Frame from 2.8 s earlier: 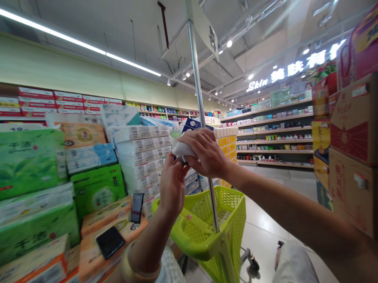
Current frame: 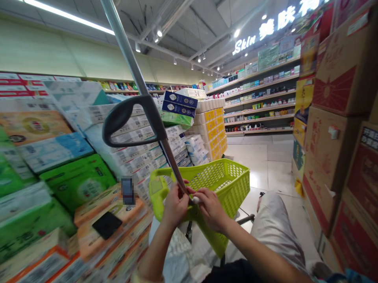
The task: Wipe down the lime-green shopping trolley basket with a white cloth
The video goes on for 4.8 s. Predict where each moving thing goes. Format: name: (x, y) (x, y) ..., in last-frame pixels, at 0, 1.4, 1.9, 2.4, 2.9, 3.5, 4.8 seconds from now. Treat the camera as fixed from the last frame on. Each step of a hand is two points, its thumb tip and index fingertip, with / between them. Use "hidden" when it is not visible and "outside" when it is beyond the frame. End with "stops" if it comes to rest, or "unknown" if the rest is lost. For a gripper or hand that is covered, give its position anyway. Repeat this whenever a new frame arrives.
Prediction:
lime-green shopping trolley: (210, 193) (221, 197) (218, 193) (219, 196) (217, 198) stops
white cloth: (196, 200) (189, 201) (195, 199) (198, 190) (195, 242) hidden hidden
left hand: (190, 193)/(188, 184) (186, 202)/(177, 195) (188, 204)/(178, 194) (186, 206)/(181, 194) (184, 205)/(177, 194) (181, 206)/(174, 193) (182, 204)/(172, 193)
right hand: (200, 204)/(192, 197) (190, 199)/(187, 200) (197, 201)/(188, 188) (197, 192)/(198, 179) (187, 212)/(181, 195) (191, 212)/(183, 199) (197, 209)/(188, 199)

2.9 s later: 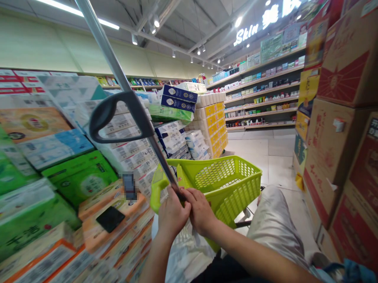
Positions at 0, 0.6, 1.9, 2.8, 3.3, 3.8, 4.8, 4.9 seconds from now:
lime-green shopping trolley: (217, 193) (217, 193) (216, 194) (215, 189) (212, 186) (212, 186) (211, 194) (210, 194)
white cloth: (196, 234) hidden hidden (198, 197) (203, 194) (200, 194) (231, 188) (232, 191)
left hand: (185, 199)/(177, 189) (182, 200)/(175, 188) (182, 198)/(172, 187) (182, 201)/(171, 183) (196, 207)/(196, 197) (196, 208)/(196, 196) stops
right hand: (187, 206)/(181, 190) (191, 206)/(183, 193) (197, 203)/(188, 194) (204, 204)/(194, 194) (208, 201)/(200, 191) (206, 199)/(198, 190) (235, 195)/(231, 184) (234, 196)/(231, 188)

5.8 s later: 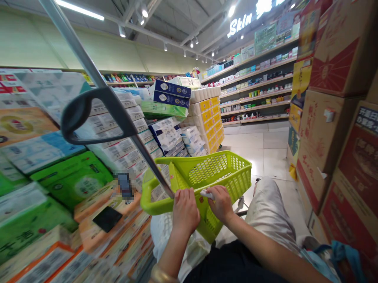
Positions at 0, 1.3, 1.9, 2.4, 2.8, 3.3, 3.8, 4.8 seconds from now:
white cloth: (207, 194) (214, 191) (212, 196) (210, 195) (204, 209) (210, 202) (220, 191) (199, 190)
right hand: (211, 196)/(206, 194) (219, 194)/(213, 190) (214, 199)/(210, 196) (213, 195)/(210, 195) (207, 209)/(201, 210) (215, 201)/(208, 199) (222, 193)/(219, 189) (202, 198)/(195, 184)

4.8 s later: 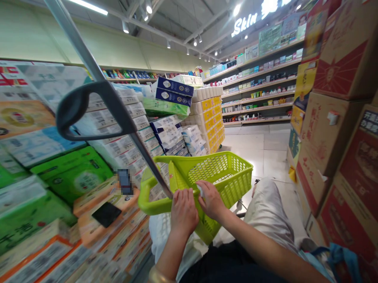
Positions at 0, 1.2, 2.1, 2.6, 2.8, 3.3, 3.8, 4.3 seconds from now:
lime-green shopping trolley: (204, 179) (204, 181) (205, 181) (204, 180) (202, 184) (202, 183) (199, 183) (199, 185)
white cloth: (200, 189) (197, 191) (196, 192) (196, 192) (206, 188) (206, 187) (203, 185) (214, 179)
left hand: (192, 205)/(193, 190) (191, 206)/(192, 191) (192, 205)/(193, 191) (192, 205)/(193, 192) (192, 207)/(192, 190) (192, 207)/(192, 190) (188, 202)/(189, 187) (181, 197)/(184, 185)
right hand: (202, 196)/(195, 183) (203, 198)/(192, 191) (201, 199)/(192, 192) (202, 198)/(192, 193) (208, 192)/(201, 189) (209, 192)/(201, 188) (208, 190)/(200, 184) (218, 183)/(211, 179)

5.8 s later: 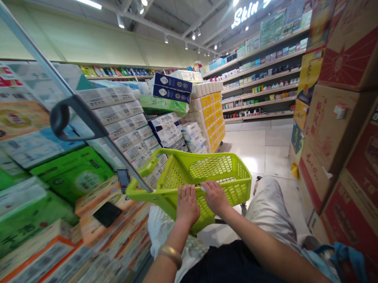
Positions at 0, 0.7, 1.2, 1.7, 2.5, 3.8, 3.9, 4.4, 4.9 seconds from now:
white cloth: (203, 188) (212, 186) (202, 187) (215, 185) (210, 187) (222, 185) (222, 185) (224, 185) (216, 186)
right hand: (208, 191)/(201, 185) (216, 189)/(210, 182) (207, 192)/(199, 185) (220, 189)/(214, 181) (217, 191)/(208, 183) (227, 189)/(219, 181) (226, 189)/(219, 181) (227, 188)/(220, 181) (221, 190)/(214, 183)

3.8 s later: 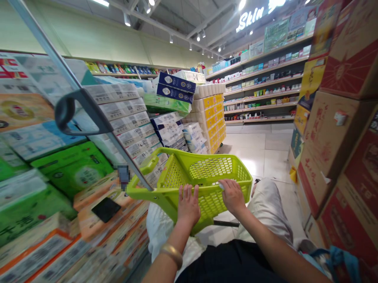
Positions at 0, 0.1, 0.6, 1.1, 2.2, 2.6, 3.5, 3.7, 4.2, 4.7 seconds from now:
lime-green shopping trolley: (199, 186) (199, 185) (200, 186) (200, 186) (198, 183) (200, 184) (197, 176) (195, 177) (194, 174) (194, 173)
white cloth: (221, 186) (221, 185) (223, 186) (215, 186) (203, 189) (225, 185) (231, 189) (228, 192) (225, 194) (216, 202)
left hand: (196, 204)/(197, 186) (196, 204)/(196, 186) (196, 205)/(197, 186) (196, 204)/(197, 187) (195, 204)/(197, 187) (195, 203)/(197, 185) (201, 202)/(204, 180) (215, 207)/(216, 185) (207, 203)/(214, 187) (201, 203)/(206, 192)
right hand: (226, 190)/(218, 181) (225, 190)/(218, 181) (226, 189)/(220, 181) (220, 190)/(213, 183) (206, 192)/(200, 187) (229, 188)/(222, 182) (234, 194)/(227, 185) (232, 197)/(224, 187) (229, 199)/(220, 189) (221, 208)/(211, 197)

